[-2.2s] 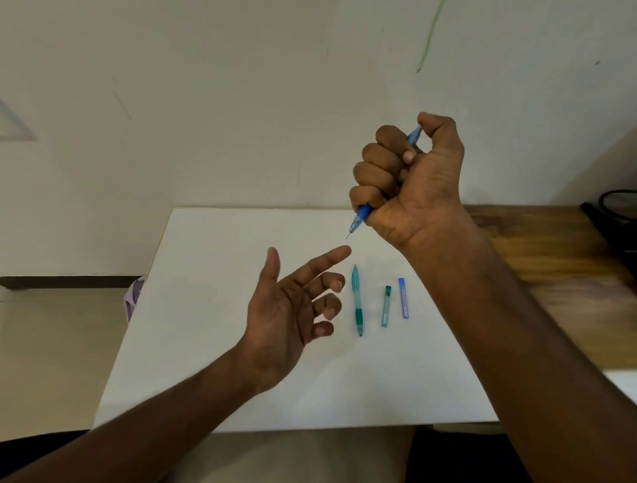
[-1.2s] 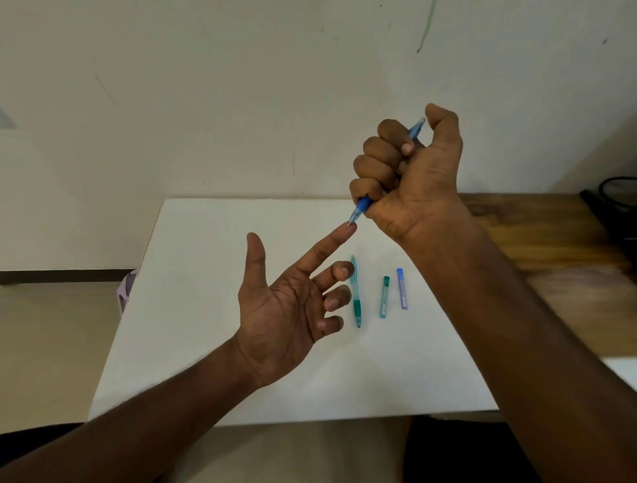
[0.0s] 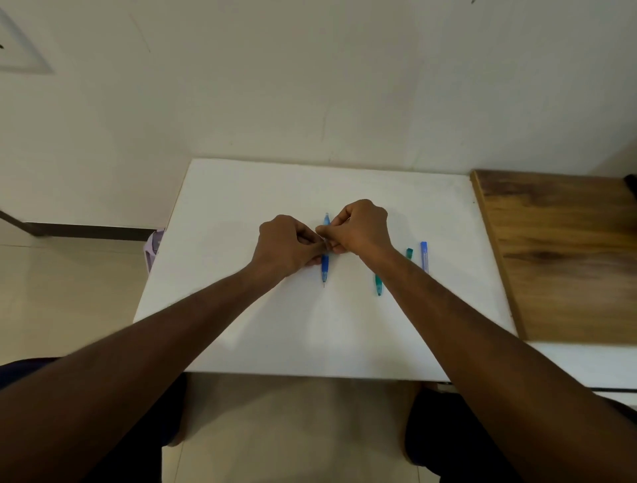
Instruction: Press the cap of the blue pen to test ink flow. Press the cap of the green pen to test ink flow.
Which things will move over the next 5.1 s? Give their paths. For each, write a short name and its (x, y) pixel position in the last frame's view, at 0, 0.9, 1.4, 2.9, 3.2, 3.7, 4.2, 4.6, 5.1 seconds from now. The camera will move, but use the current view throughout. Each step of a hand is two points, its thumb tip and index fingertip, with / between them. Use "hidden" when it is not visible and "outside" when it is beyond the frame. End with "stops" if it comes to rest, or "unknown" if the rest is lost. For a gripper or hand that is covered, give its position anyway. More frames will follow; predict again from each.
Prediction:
green pen: (376, 267) (377, 260) (376, 181) (391, 143) (393, 143) (395, 141) (399, 137) (404, 131) (407, 132)
left hand: (327, 244)/(319, 247) (305, 261)/(298, 218) (307, 256)/(302, 216) stops
right hand: (315, 227)/(334, 234) (360, 243)/(386, 238) (373, 166)/(368, 160) (387, 80)/(410, 128) (390, 80)/(412, 127) (398, 76)/(417, 125) (404, 66)/(421, 122) (416, 50)/(426, 121) (420, 53)/(432, 119)

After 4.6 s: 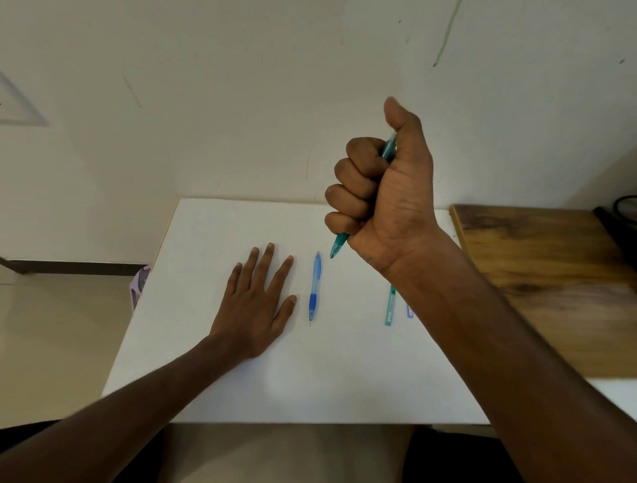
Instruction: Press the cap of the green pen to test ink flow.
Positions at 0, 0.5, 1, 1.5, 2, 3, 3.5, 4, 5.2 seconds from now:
green pen: (363, 194) (367, 194) (367, 193) (366, 197) (365, 198) (370, 194) (379, 198) (386, 200) (336, 290)
left hand: (292, 294)/(286, 254) (292, 294)/(286, 255) (292, 294)/(286, 254) (293, 294)/(287, 255) (292, 294)/(286, 255) (291, 294)/(285, 255) (275, 248)/(349, 254) (268, 243)/(347, 247) (295, 293)/(291, 250)
right hand: (377, 117)/(388, 178) (381, 119)/(394, 176) (380, 117)/(393, 176) (380, 126)/(394, 178) (383, 131)/(389, 178) (391, 132)/(394, 178) (406, 147)/(404, 182) (411, 155)/(409, 185) (328, 262)/(340, 269)

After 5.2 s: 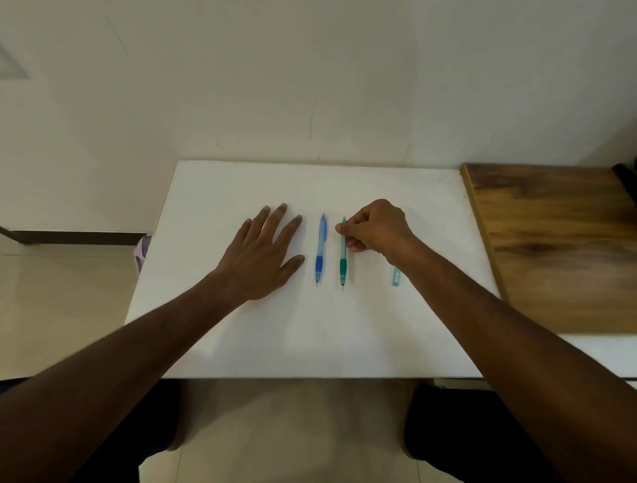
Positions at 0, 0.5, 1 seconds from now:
left hand: (302, 255)/(296, 212) (300, 251)/(295, 212) (299, 271)/(287, 228)
right hand: (334, 224)/(347, 231) (336, 221)/(353, 229) (356, 258)/(356, 240)

